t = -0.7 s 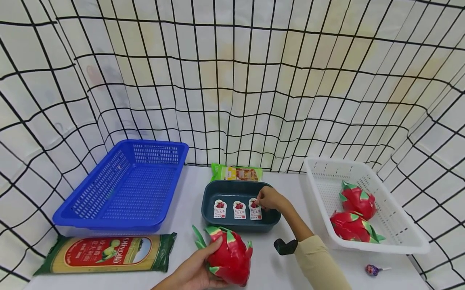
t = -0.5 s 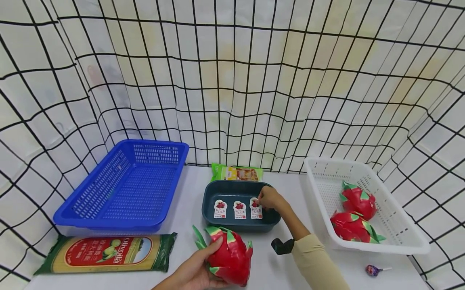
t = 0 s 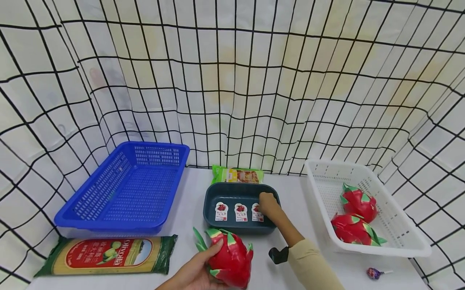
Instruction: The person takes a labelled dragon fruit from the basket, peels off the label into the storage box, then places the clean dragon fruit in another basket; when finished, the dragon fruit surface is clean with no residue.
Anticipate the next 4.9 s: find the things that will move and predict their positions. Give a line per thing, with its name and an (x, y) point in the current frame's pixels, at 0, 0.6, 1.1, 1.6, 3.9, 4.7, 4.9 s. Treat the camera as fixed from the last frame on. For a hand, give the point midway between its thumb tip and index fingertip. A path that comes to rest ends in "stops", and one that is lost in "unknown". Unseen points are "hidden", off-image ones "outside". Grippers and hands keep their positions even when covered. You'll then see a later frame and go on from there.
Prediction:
red dragon fruit with green tips: (230, 259) (230, 259) (230, 260) (230, 259) (240, 267) (305, 207) (319, 198)
left hand: (215, 249) (215, 249) (214, 249) (216, 249) (224, 250) (292, 194) (306, 185)
right hand: (250, 207) (248, 205) (245, 212) (247, 214) (400, 219) stops

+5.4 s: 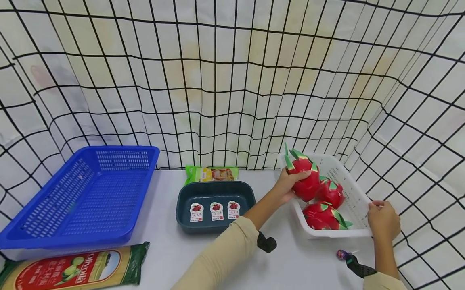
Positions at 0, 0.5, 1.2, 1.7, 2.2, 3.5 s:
left hand: (294, 168) (297, 167) (296, 177) (296, 184) (297, 183) unknown

